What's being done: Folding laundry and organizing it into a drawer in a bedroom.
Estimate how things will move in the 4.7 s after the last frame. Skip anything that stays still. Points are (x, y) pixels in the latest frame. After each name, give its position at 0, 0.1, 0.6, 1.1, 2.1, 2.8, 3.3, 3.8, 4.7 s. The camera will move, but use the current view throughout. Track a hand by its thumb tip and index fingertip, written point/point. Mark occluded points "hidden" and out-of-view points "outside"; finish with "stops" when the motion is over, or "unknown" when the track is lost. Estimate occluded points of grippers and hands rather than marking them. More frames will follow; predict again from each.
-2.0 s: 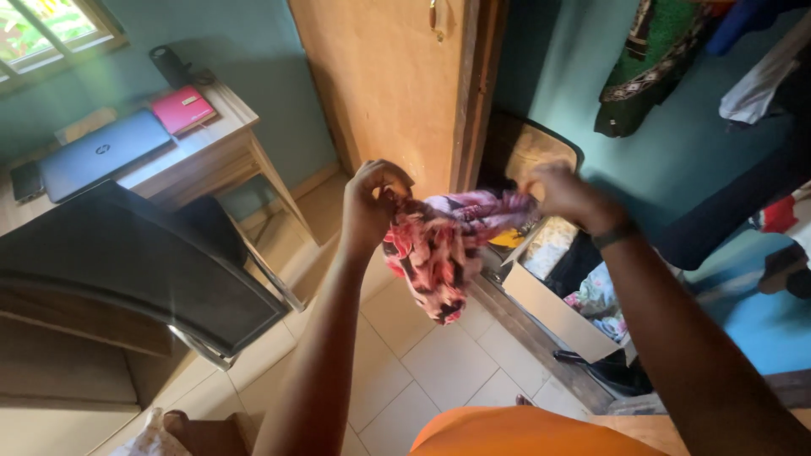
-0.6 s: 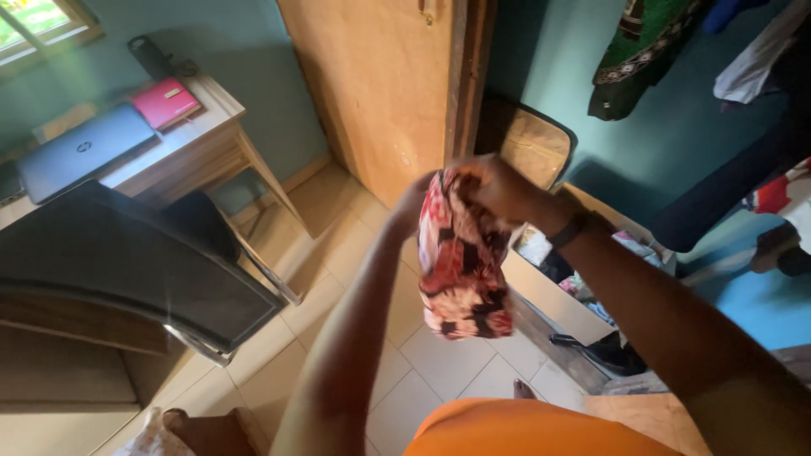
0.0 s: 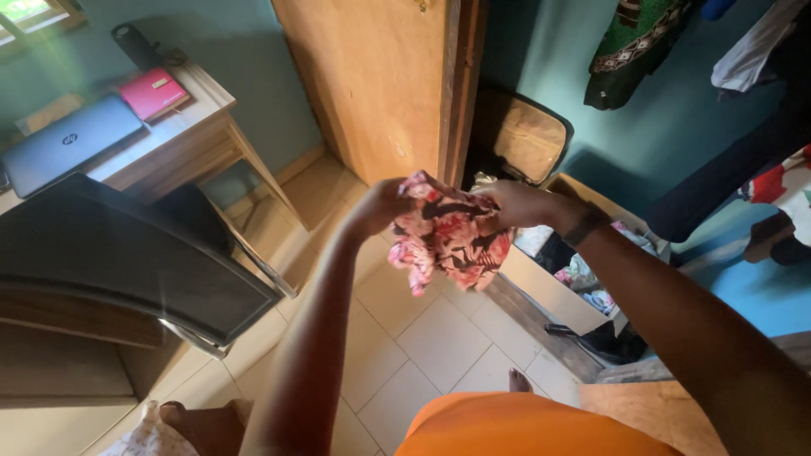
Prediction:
pink and black floral garment: (450, 234) (439, 238) (473, 228) (472, 238) (533, 225) (571, 194) (575, 191) (585, 181) hidden
left hand: (416, 203)/(421, 191) (414, 194)/(415, 175) (459, 210)/(465, 204) (399, 229)/(401, 244) (469, 240)/(476, 246) (515, 239)/(520, 243) (524, 236)/(529, 241) (477, 246)/(481, 246) outside
right hand: (480, 234)/(466, 209) (468, 233)/(450, 205) (467, 184)/(462, 153) (481, 199)/(492, 193) (543, 226)/(537, 224) (571, 215)/(575, 201) (571, 208)/(581, 193) (524, 203)/(528, 220) outside

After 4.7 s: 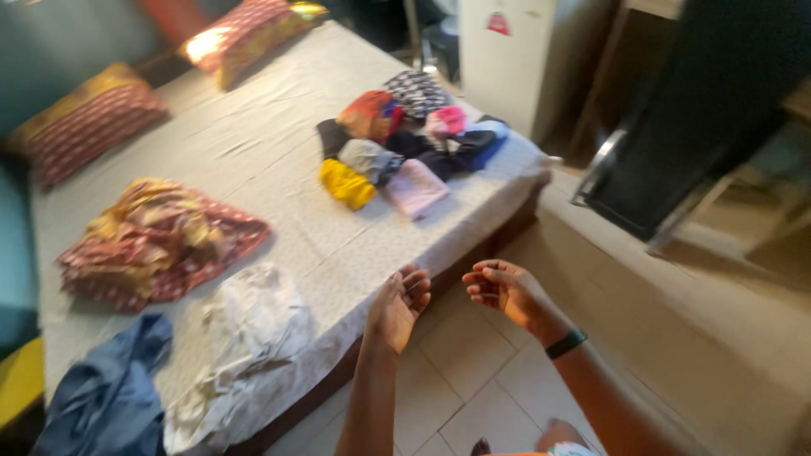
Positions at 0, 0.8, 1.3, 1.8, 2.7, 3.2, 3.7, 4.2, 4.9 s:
black garment with grey stripe: (479, 142) (479, 142) (479, 142) (479, 142) (479, 142) (472, 145) (445, 96) (379, 156) (358, 167)
black dotted garment: (440, 165) (440, 165) (440, 165) (440, 165) (440, 165) (440, 165) (440, 165) (440, 165) (419, 170)
left hand: (395, 274)/(409, 269) (328, 211)/(337, 211) (337, 204)/(345, 203) (328, 170)/(335, 170) (404, 143)/(407, 145) (413, 146)/(418, 149) (395, 143)/(397, 149) (370, 177)/(376, 185) (353, 189)/(357, 194)
right hand: (488, 268)/(478, 266) (414, 157)/(410, 161) (403, 152)/(403, 156) (399, 115)/(396, 120) (497, 149)/(504, 160) (481, 154)/(485, 162) (462, 111)/(463, 107) (405, 163)/(400, 171) (423, 173)/(425, 175)

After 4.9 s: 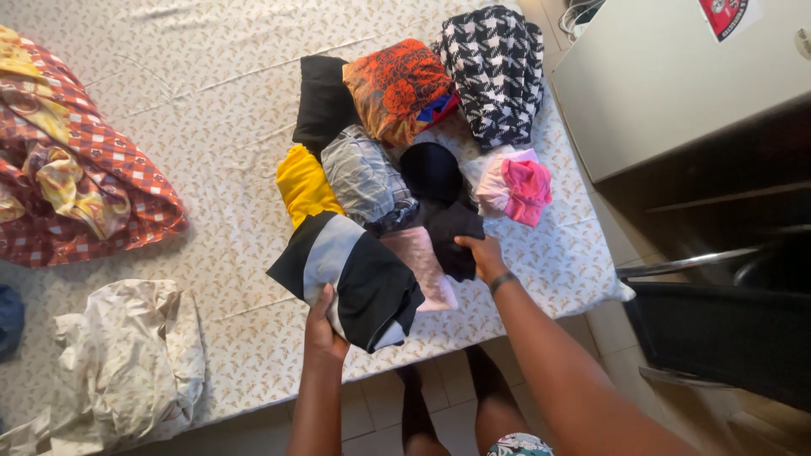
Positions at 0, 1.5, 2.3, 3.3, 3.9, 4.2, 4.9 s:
black garment with grey stripe: (345, 279) (300, 269) (637, 339) outside outside outside outside
black dotted garment: (454, 238) (364, 279) (680, 340) outside outside outside outside
black padded bra: (431, 171) (440, 161) (685, 432) outside outside outside outside
left hand: (328, 287)/(337, 275) (330, 289)/(340, 271) (606, 354)/(620, 339) outside outside outside outside
right hand: (458, 238)/(460, 233) (431, 165)/(439, 143) outside/(725, 405) outside outside outside outside

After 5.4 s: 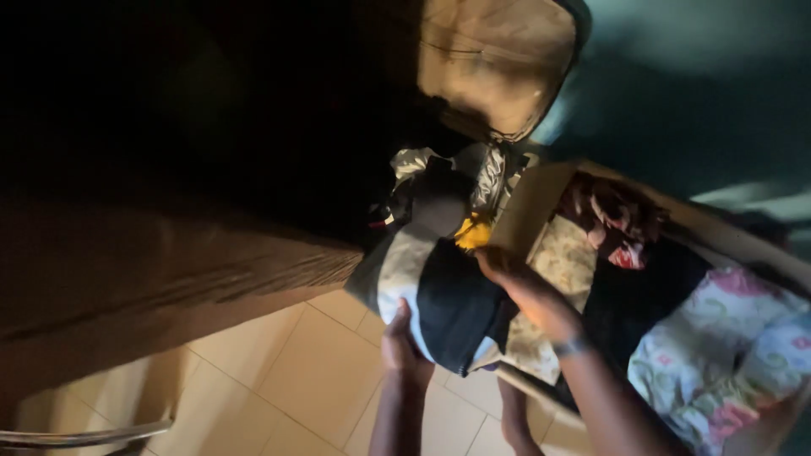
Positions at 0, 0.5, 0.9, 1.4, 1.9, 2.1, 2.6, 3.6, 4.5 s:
black garment with grey stripe: (431, 294) (603, 357) (567, 268) (552, 282) (552, 282) hidden hidden hidden hidden
left hand: (400, 301)/(421, 290) (548, 325)/(545, 304) (519, 341)/(513, 329) outside/(446, 449) unknown
right hand: (485, 270)/(476, 252) (631, 386)/(615, 356) (566, 275)/(623, 262) (500, 311)/(502, 291) outside unknown

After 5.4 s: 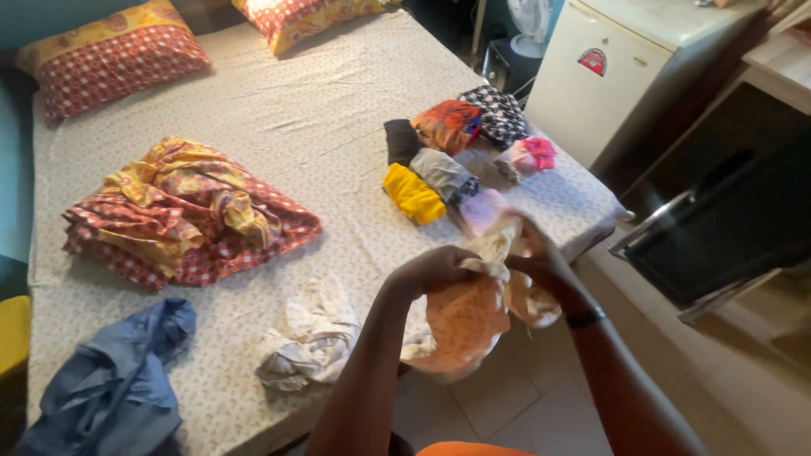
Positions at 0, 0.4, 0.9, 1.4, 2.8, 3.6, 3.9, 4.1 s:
cream patterned pillowcase: (482, 298) (532, 333) (606, 309) (545, 350) (527, 309) (529, 352) (569, 311) (569, 313)
left hand: (476, 278)/(484, 274) (580, 281)/(552, 275) (509, 262)/(531, 260) (510, 286)/(511, 287) (439, 247)/(461, 249) (554, 296)/(521, 256) (457, 301)/(449, 298) (441, 260)/(454, 261)
right hand: (517, 245)/(518, 238) (618, 268)/(606, 275) (721, 332)/(711, 324) (608, 306)/(615, 299) (626, 309)/(629, 301) (585, 283)/(571, 277) (690, 278)/(666, 265) (759, 313)/(737, 302)

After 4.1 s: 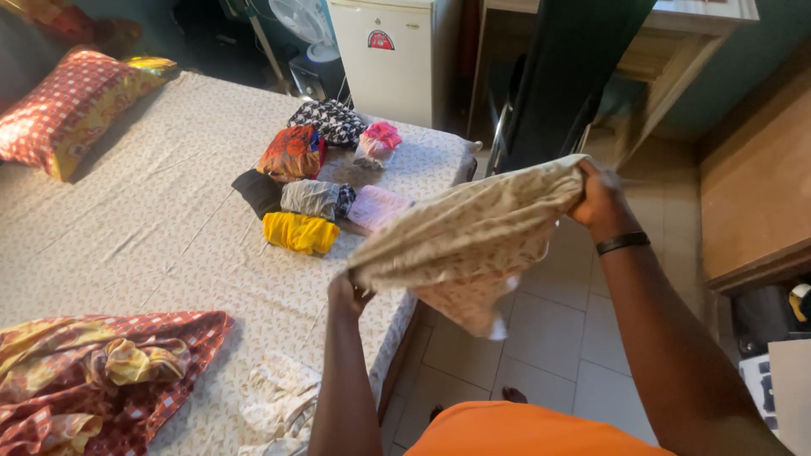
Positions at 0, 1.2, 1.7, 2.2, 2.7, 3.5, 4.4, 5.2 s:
cream patterned pillowcase: (469, 241) (458, 228) (435, 263) (435, 266) (435, 238) (438, 272) (466, 263) (422, 298)
left hand: (348, 267)/(361, 261) (353, 276)/(343, 270) (394, 217)/(418, 218) (372, 243)/(344, 229) (319, 242)/(328, 234) (379, 228)/(394, 219) (438, 249)/(418, 234) (386, 233)/(396, 237)
right hand: (574, 157)/(560, 159) (528, 153)/(507, 153) (451, 252)/(459, 205) (469, 195)/(455, 195) (512, 179)/(489, 176) (472, 203)/(470, 194) (497, 181)/(501, 187) (471, 213)/(465, 220)

